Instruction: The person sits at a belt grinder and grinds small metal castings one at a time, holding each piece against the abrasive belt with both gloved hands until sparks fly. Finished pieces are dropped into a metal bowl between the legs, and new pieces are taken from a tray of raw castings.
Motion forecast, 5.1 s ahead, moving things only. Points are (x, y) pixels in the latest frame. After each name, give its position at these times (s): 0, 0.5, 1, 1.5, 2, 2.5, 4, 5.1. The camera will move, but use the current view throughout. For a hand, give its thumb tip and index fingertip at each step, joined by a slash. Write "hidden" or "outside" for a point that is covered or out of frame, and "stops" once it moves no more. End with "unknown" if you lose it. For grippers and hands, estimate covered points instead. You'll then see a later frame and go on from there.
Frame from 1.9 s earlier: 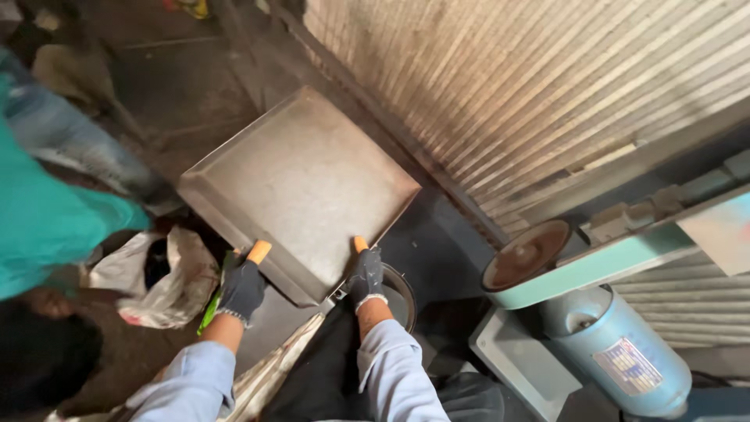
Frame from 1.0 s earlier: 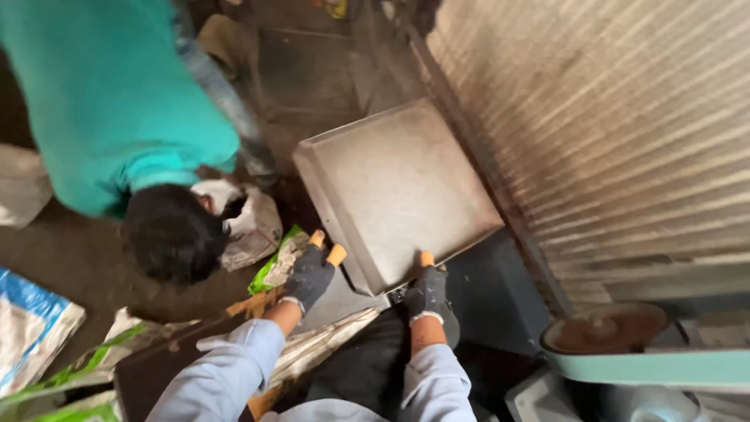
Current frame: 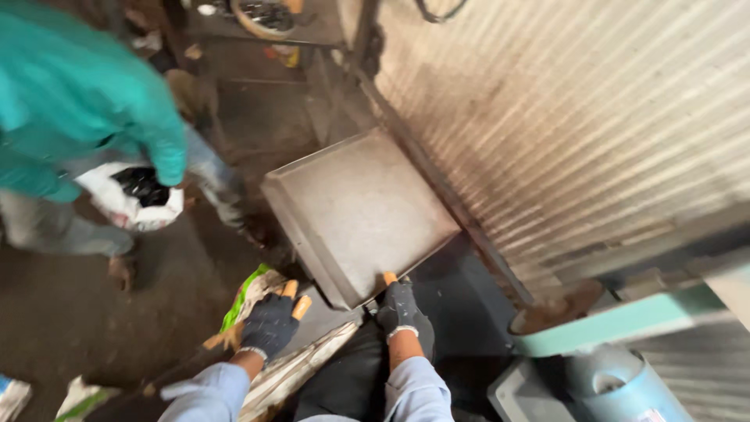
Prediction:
left hand: (305, 300)/(294, 282) (298, 310)/(293, 279) (304, 307)/(293, 282) (296, 317)/(287, 301) (324, 259)/(319, 248) (314, 260)/(311, 250) (369, 291)/(368, 250) (396, 267)/(390, 266)
right hand: (381, 287)/(390, 274) (400, 271)/(401, 270) (416, 274)/(401, 270) (385, 287)/(391, 271) (414, 275)/(399, 271) (420, 261)/(392, 247) (426, 371)/(422, 361) (399, 413)/(409, 396)

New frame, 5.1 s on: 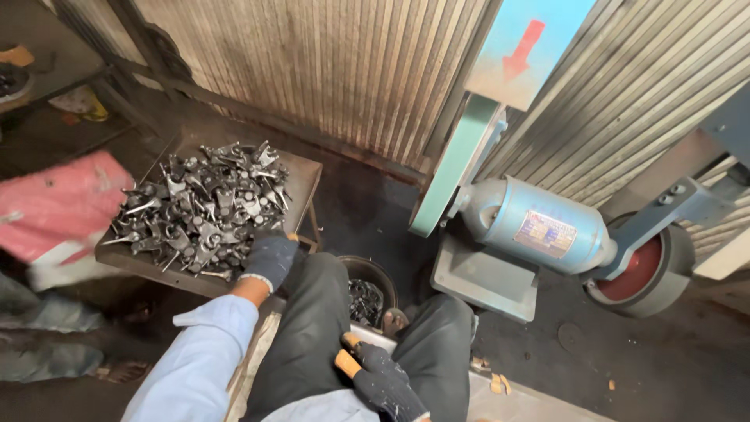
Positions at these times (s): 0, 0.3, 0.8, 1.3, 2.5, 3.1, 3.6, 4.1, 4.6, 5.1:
forked metal casting: hidden hidden (389, 310) (410, 257) (438, 259) (425, 281) (411, 253) (417, 258) (416, 251) (414, 251)
left hand: (291, 241)/(287, 244) (278, 249)/(276, 244) (369, 313)/(381, 301) (395, 276)/(400, 264) (435, 266)/(435, 275) (410, 295)/(406, 288) (400, 266)/(400, 260) (406, 275)/(412, 267) (412, 258)/(416, 254) (408, 261)/(411, 257)
right hand: (341, 359)/(350, 338) (347, 347)/(355, 330) (399, 323)/(403, 298) (419, 255)/(403, 253) (450, 262)/(439, 262) (419, 274)/(428, 271) (409, 253)/(410, 256) (419, 258)/(414, 263) (422, 255)/(414, 248) (418, 253)/(413, 253)

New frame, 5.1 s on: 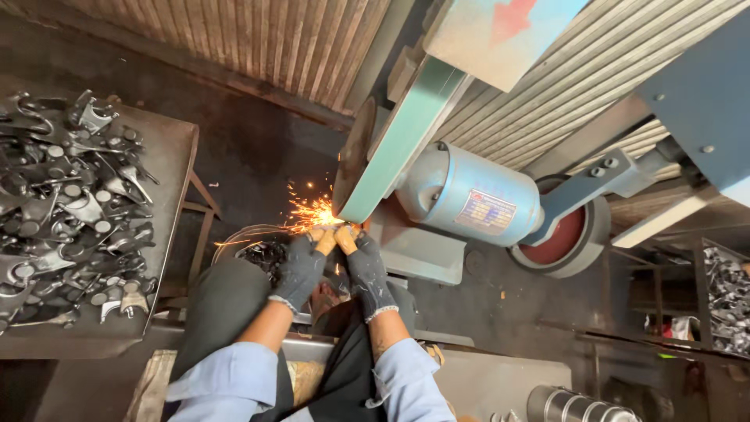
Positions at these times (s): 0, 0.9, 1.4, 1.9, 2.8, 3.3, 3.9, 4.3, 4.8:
forked metal casting: (336, 227) (354, 231) (346, 266) (341, 251) (338, 242) (343, 258) (360, 239) (364, 232) (288, 302)
left hand: (330, 239)/(333, 232) (338, 243)/(342, 236) (349, 293)/(353, 254) (341, 269)/(351, 248) (337, 245)/(346, 242) (342, 285)/(342, 254) (341, 270)/(338, 253) (340, 251)/(341, 241) (159, 207)/(166, 187)
right hand: (342, 232)/(336, 230) (366, 244)/(357, 237) (344, 286)/(349, 263) (333, 263)/(336, 241) (330, 256)/(328, 237) (338, 268)/(337, 260) (360, 248)/(358, 240) (373, 237)/(367, 230) (269, 322)/(272, 297)

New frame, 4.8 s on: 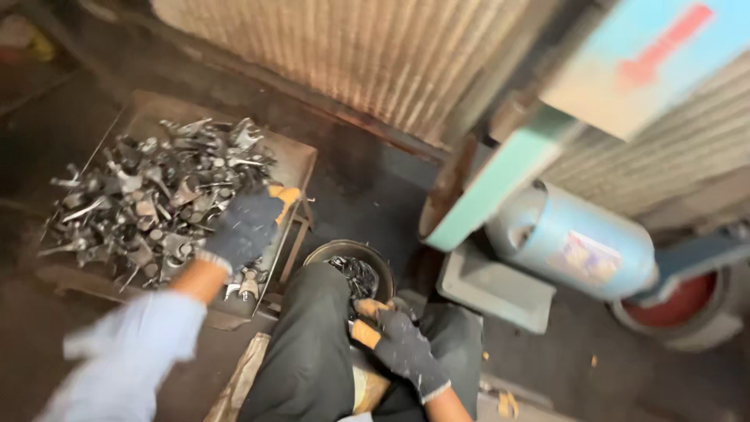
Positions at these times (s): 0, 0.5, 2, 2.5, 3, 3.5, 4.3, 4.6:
forked metal casting: hidden (410, 301) (443, 262) (427, 256) (425, 256) (424, 265) (427, 255) (435, 258)
left hand: (284, 215)/(291, 200) (397, 308)/(400, 306) (431, 272)/(431, 268) (405, 270)/(408, 262) (415, 276)/(415, 267) (420, 276)/(421, 265) (416, 262)/(416, 255) (424, 269)/(425, 259)
right hand: (355, 331)/(359, 309) (429, 310)/(408, 296) (448, 272)/(443, 261) (428, 265)/(424, 254) (426, 260)/(419, 261) (433, 264)/(431, 254) (432, 264)/(427, 261) (443, 268)/(435, 263)

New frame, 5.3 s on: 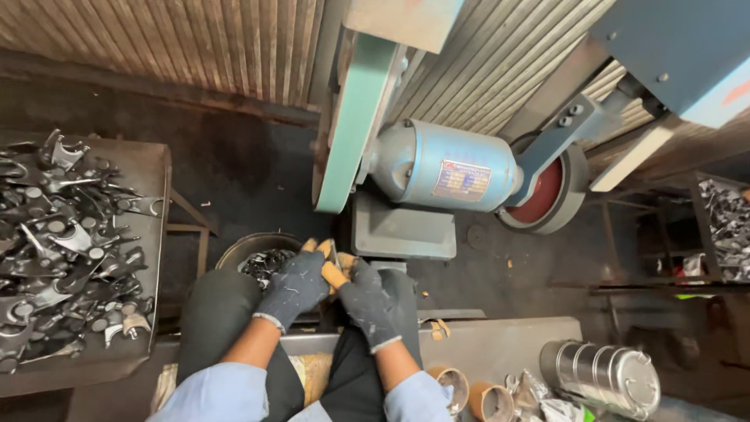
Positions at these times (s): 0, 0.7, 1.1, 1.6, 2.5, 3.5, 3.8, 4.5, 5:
forked metal casting: (333, 257) (330, 246) (331, 275) (326, 235) (322, 237) hidden hidden hidden hidden
forked metal casting: hidden hidden hidden hidden hidden hidden (215, 224) (311, 247) (317, 232)
left hand: (333, 273)/(330, 236) (334, 274)/(338, 256) (349, 299)/(333, 252) (324, 228)/(333, 229) (317, 232)/(311, 226) (153, 204)/(151, 199) (203, 232)/(194, 217) (311, 253)/(313, 262) (305, 251)/(317, 249)
right hand: (328, 267)/(325, 258) (319, 273)/(317, 237) (342, 280)/(321, 269) (317, 249)/(316, 239) (327, 225)/(322, 231) (295, 278)/(291, 266) (268, 274)/(272, 246) (327, 255)/(315, 250) (327, 239)/(317, 235)

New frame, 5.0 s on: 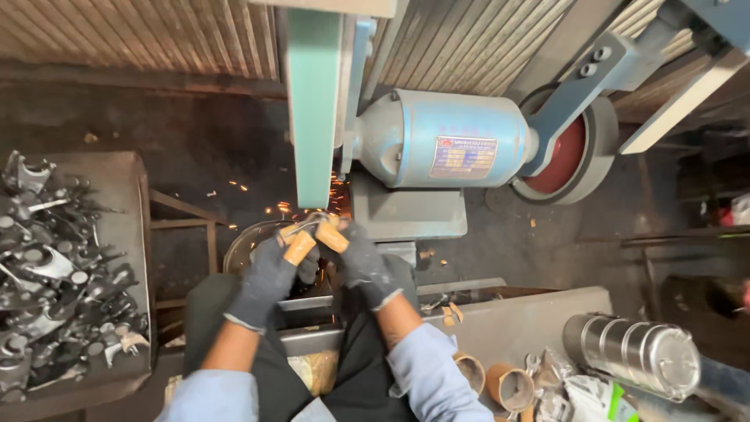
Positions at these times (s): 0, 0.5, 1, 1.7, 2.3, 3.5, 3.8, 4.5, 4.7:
forked metal casting: (311, 224) (329, 212) (339, 212) (320, 208) (319, 209) (339, 207) (348, 209) (329, 254) (319, 231)
left hand: (301, 245)/(314, 240) (322, 225)/(320, 215) (331, 225)/(331, 213) (311, 229)/(310, 217) (315, 223)/(309, 223) (332, 229)/(327, 217) (335, 226)/(336, 211) (337, 283)/(343, 244) (333, 248)/(337, 229)
right hand: (320, 232)/(309, 229) (335, 215)/(331, 216) (349, 216)/(345, 216) (315, 215)/(317, 212) (325, 209)/(307, 210) (345, 212)/(341, 209) (353, 215)/(346, 213) (357, 260)/(352, 248) (330, 237)/(319, 229)

